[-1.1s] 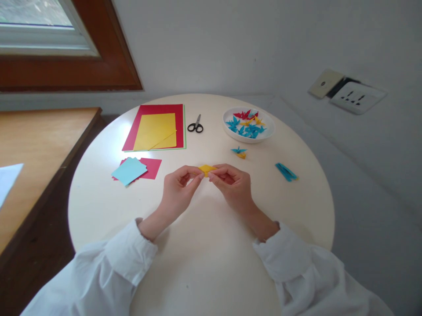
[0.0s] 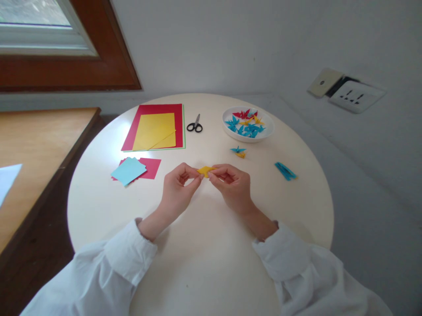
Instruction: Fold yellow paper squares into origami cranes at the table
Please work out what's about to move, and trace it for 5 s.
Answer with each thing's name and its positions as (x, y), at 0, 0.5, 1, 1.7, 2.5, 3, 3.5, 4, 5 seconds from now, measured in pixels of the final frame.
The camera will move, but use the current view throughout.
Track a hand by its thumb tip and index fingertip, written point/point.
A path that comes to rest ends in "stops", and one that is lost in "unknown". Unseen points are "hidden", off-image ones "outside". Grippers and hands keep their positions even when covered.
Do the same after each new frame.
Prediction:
left hand: (205, 176)/(197, 179) (205, 174)/(190, 171) (205, 172)/(203, 175) (205, 171)/(205, 174) (209, 176)/(205, 170) (206, 175)/(201, 168) (203, 172)/(201, 165) (207, 173)/(207, 174) (207, 174)/(205, 180)
right hand: (207, 175)/(211, 175) (207, 174)/(216, 170) (207, 175)/(212, 169) (206, 176)/(209, 175) (208, 173)/(211, 173) (206, 174)/(211, 166) (207, 172)/(213, 164) (209, 170)/(214, 164) (208, 173)/(211, 166)

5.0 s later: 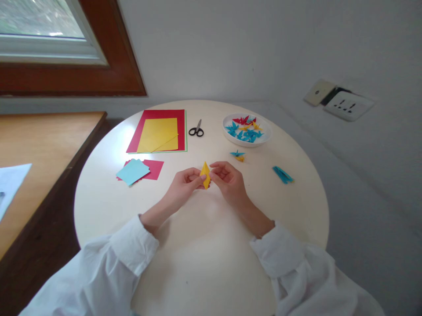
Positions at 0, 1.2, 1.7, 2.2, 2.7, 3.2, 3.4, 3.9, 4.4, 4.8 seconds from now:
left hand: (208, 176)/(206, 181) (206, 175)/(204, 172) (210, 177)/(206, 176) (207, 177)/(205, 178) (206, 176)/(202, 178) (206, 176)/(201, 178) (205, 175)/(200, 178) (207, 175)/(199, 178) (208, 174)/(195, 169) (203, 171)/(198, 166)
right hand: (209, 174)/(211, 168) (204, 181)/(205, 179) (207, 175)/(210, 177) stops

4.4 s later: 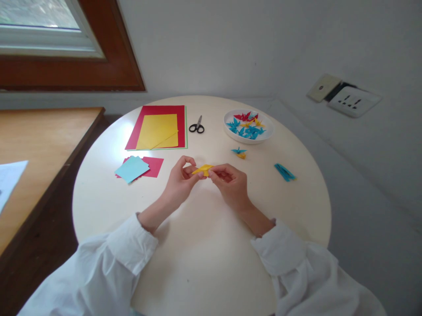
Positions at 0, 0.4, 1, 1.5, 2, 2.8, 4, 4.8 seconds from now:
folded yellow origami paper: (205, 169) (205, 170) (203, 172) (202, 172) (205, 173) (205, 176) (212, 176) (213, 173)
left hand: (208, 171)/(195, 167) (204, 168)/(199, 163) (206, 171)/(203, 179) (205, 170)/(202, 179) (205, 173)/(203, 180) (208, 174)/(202, 182) (209, 174)/(197, 186) (207, 171)/(199, 186)
right hand: (209, 173)/(210, 173) (209, 173)/(210, 174) (205, 174)/(210, 173) (204, 176)/(208, 164) (206, 174)/(209, 164) (204, 173)/(209, 169) (211, 168)/(218, 184) (214, 165)/(219, 180)

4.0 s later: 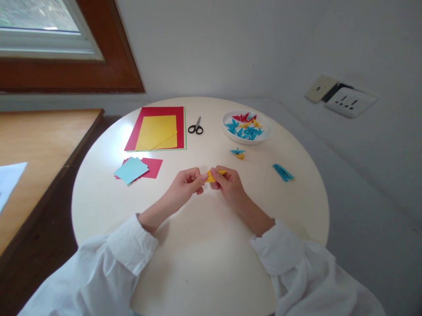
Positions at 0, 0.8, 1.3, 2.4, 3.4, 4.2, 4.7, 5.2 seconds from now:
folded yellow origami paper: (211, 176) (212, 174) (211, 173) (205, 170) stops
left hand: (208, 175)/(196, 187) (206, 172)/(198, 186) (209, 173)/(209, 179) (209, 175)/(204, 172) stops
right hand: (210, 169)/(217, 184) (213, 166)/(218, 180) (212, 167)/(219, 182) (208, 171)/(209, 170) (208, 173)/(209, 174) stops

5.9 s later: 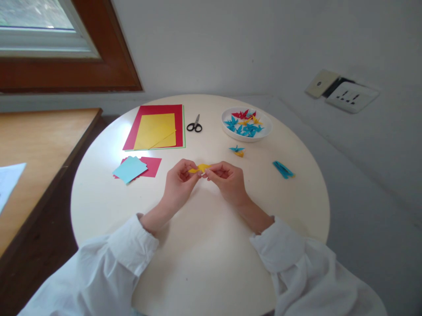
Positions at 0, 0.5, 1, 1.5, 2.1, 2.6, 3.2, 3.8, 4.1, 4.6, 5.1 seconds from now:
left hand: (206, 172)/(197, 171) (206, 171)/(197, 165) (204, 170)/(194, 165) (207, 170)/(202, 170) (207, 171)/(205, 178) stops
right hand: (204, 171)/(209, 173) (203, 174)/(207, 174) (203, 174)/(208, 165) (206, 171)/(210, 164) (207, 169)/(210, 160) (210, 166)/(214, 158) (209, 167)/(213, 159) (208, 167)/(212, 160) (208, 167)/(213, 159) (208, 167)/(213, 159) (207, 169)/(210, 161)

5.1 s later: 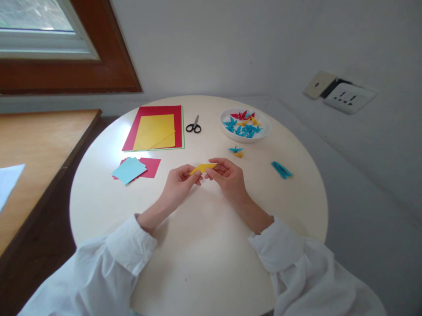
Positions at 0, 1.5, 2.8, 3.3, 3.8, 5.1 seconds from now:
folded yellow origami paper: (202, 169) (196, 171) (196, 170) (196, 175) (202, 170) (202, 169)
left hand: (204, 172)/(203, 177) (202, 171)/(201, 176) (200, 169)/(199, 176) (201, 171)/(203, 173) (200, 166)/(202, 168) (205, 173)/(205, 170)
right hand: (206, 170)/(209, 162) (203, 172)/(205, 169) (205, 169)/(208, 177) (201, 177)/(200, 172) (206, 170)/(207, 170) (206, 172)/(204, 172)

